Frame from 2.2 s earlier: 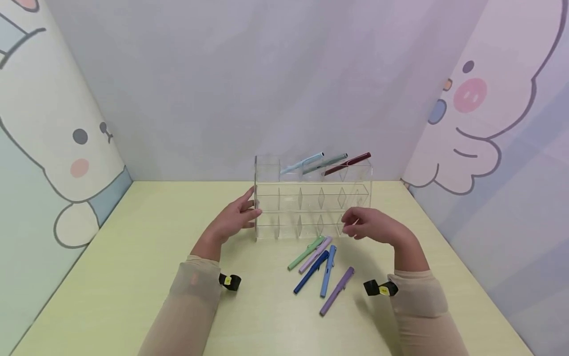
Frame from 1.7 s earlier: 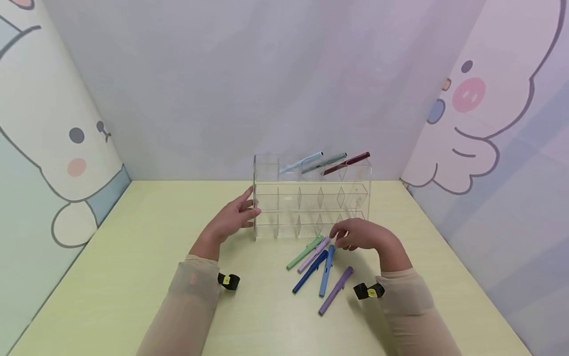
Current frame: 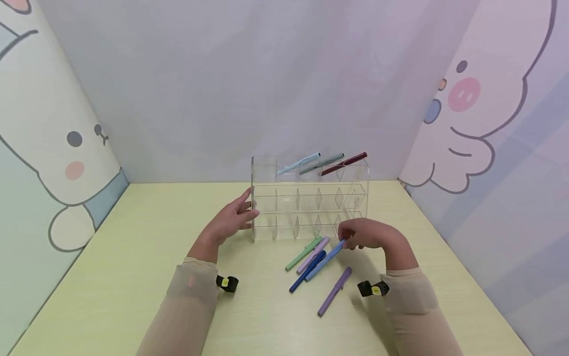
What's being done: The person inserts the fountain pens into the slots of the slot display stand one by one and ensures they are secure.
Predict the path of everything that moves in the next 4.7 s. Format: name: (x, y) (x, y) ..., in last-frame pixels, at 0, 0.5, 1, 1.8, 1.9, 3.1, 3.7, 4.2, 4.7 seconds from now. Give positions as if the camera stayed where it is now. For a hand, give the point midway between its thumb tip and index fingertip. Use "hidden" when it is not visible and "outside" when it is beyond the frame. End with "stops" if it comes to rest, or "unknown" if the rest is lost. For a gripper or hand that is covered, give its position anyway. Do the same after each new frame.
sky blue fountain pen: (326, 260) (327, 255) (328, 251) (323, 206) (324, 199) (315, 193) (310, 193) (301, 192) (299, 192)
right hand: (345, 248) (343, 241) (341, 236) (346, 198) (348, 192) (338, 190) (330, 193) (321, 190) (317, 187)

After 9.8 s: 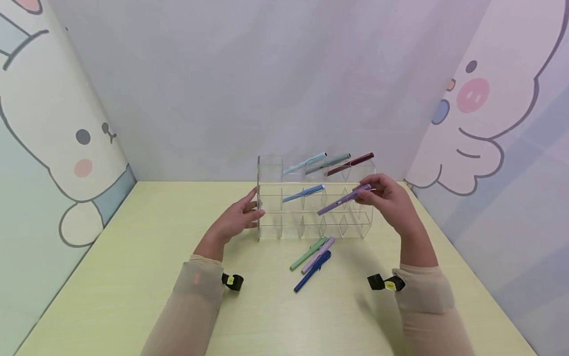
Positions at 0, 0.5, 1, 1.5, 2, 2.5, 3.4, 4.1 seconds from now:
purple fountain pen: (344, 200) (351, 183) (343, 187) (332, 191) (327, 193) stops
right hand: (362, 189) (372, 173) (361, 177) (351, 182) (346, 185) (344, 185) (344, 184) (346, 210)

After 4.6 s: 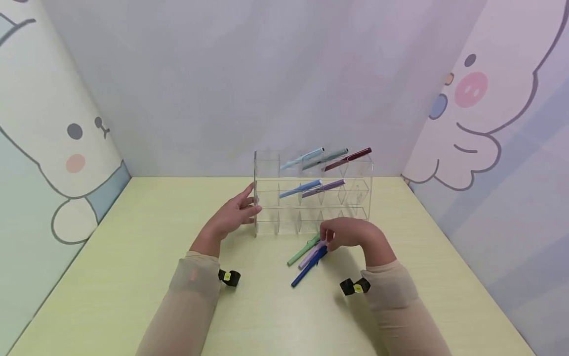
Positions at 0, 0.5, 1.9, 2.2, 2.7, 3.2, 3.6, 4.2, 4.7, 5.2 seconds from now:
navy blue fountain pen: (309, 266) (310, 266) (303, 257) (305, 250) (313, 239) (318, 230) (325, 219) (353, 197) (376, 180) (368, 181)

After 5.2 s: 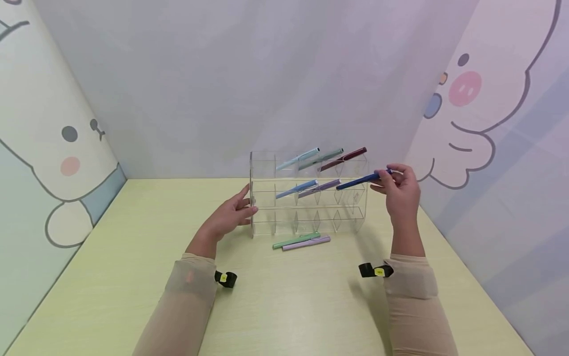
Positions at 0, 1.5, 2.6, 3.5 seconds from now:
navy blue fountain pen: (364, 180) (341, 187) stops
right hand: (388, 168) (361, 177) (376, 169) (358, 192)

